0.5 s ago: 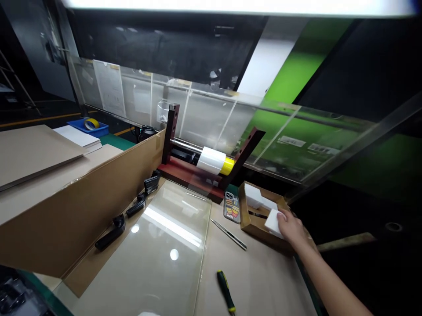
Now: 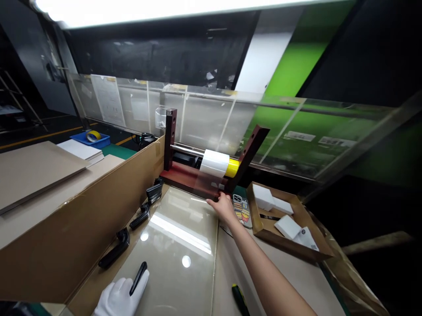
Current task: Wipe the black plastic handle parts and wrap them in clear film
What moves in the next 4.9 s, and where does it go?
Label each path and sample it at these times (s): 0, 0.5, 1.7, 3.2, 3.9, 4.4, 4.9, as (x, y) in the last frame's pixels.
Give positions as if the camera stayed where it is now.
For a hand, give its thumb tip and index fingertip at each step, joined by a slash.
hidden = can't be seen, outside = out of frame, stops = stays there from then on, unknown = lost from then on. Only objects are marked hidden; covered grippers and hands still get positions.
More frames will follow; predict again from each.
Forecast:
black plastic handle: (138, 279) (115, 295) (115, 295) (182, 287) (178, 284) stops
clear film sheet: (210, 188) (205, 209) (186, 294) outside (184, 284) (193, 284) (180, 264)
left hand: (126, 283)/(144, 267) (166, 277)/(178, 250) outside outside (165, 311)/(171, 259) (184, 288)/(189, 272) outside/(183, 297)
right hand: (211, 195)/(214, 191) (197, 232)/(201, 225) outside (190, 315)/(182, 297) (190, 274)/(188, 273) (177, 241)/(182, 237) (155, 218)/(161, 216)

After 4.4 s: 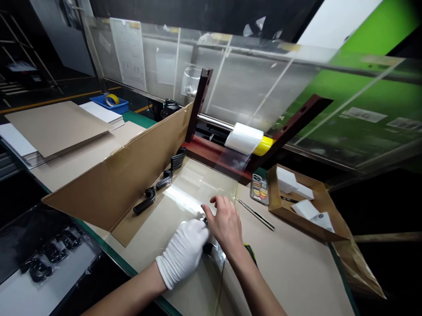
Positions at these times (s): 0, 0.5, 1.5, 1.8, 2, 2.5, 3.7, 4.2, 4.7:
black plastic handle: (207, 241) (207, 241) (209, 233) (200, 257) (200, 260) (199, 256) (199, 256) (199, 256) hidden
black plastic handle: hidden (179, 188) (201, 242) (190, 271) (187, 272) (189, 268) (189, 268) (189, 268) hidden
clear film sheet: (212, 239) (200, 222) (208, 233) (202, 260) (196, 265) (197, 246) (196, 256) (196, 260) (194, 251)
slim utility knife: (256, 214) (256, 214) (256, 214) (256, 214) (251, 211) (230, 204) (255, 225) stops
left hand: (208, 239)/(212, 229) (199, 276)/(206, 245) (215, 231)/(220, 211) (205, 259)/(213, 232) (212, 235)/(220, 218) (205, 202)/(213, 187) (212, 227)/(218, 226) outside/(187, 298) (212, 256)/(214, 233)
right hand: (202, 204)/(206, 202) (181, 184)/(185, 183) (210, 255)/(212, 242) (213, 277)/(213, 256) (258, 215)/(253, 210) (234, 205)/(230, 199) (217, 227)/(216, 224) (202, 314)/(192, 282) unknown

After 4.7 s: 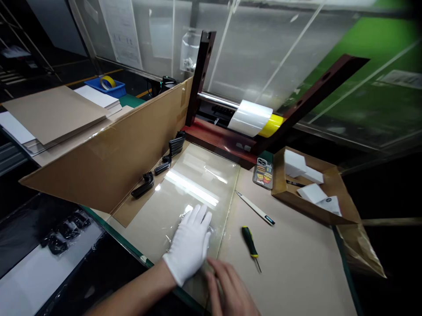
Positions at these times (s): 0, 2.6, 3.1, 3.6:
clear film sheet: hidden (214, 161) (220, 208) (200, 222)
left hand: (209, 238)/(212, 216) (203, 241)/(208, 218) (202, 229)/(212, 224) (195, 250)/(195, 245)

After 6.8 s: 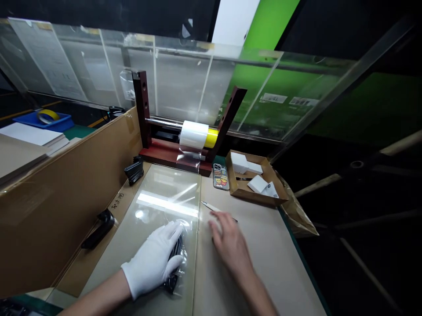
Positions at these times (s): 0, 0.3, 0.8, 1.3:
clear film sheet: (177, 250) (171, 245) (172, 241) (171, 241)
slim utility knife: (220, 212) (217, 205) (202, 192) (212, 201)
left hand: (177, 257)/(185, 227) (176, 198)/(180, 182) (173, 200)/(180, 178) (182, 182)/(181, 179)
right hand: (212, 228)/(209, 218) (221, 208)/(222, 211) (208, 195)/(202, 192) (181, 198)/(179, 196)

